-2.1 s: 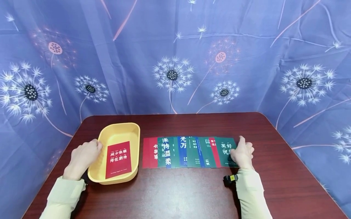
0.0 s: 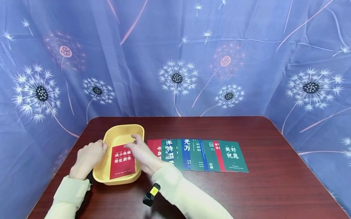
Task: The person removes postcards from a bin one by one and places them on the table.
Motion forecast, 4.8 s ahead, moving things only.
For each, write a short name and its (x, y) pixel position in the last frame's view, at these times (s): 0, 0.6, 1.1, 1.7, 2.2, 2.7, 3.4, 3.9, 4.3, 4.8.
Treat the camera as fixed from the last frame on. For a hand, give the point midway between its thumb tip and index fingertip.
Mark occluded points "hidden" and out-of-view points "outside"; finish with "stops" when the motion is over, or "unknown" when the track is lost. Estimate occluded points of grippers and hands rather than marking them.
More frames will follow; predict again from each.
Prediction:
red postcard with two lines of white Chinese text: (123, 161) (120, 160) (117, 159) (114, 156) (119, 152) (135, 144) (173, 133) (197, 132) (212, 136) (229, 143)
right hand: (128, 140) (127, 145) (122, 150) (119, 154) (125, 149) (142, 140) (181, 130) (204, 130) (219, 133) (235, 139)

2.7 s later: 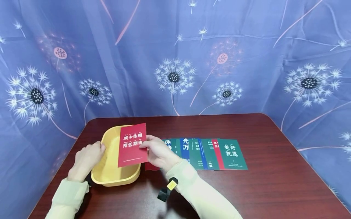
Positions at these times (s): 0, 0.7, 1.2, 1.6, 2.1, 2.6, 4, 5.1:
red postcard with two lines of white Chinese text: (133, 145) (171, 133) (195, 131) (210, 134) (227, 141) (238, 149) (238, 153) (238, 155)
right hand: (139, 140) (178, 130) (202, 129) (217, 131) (233, 137) (243, 145) (248, 149) (245, 149)

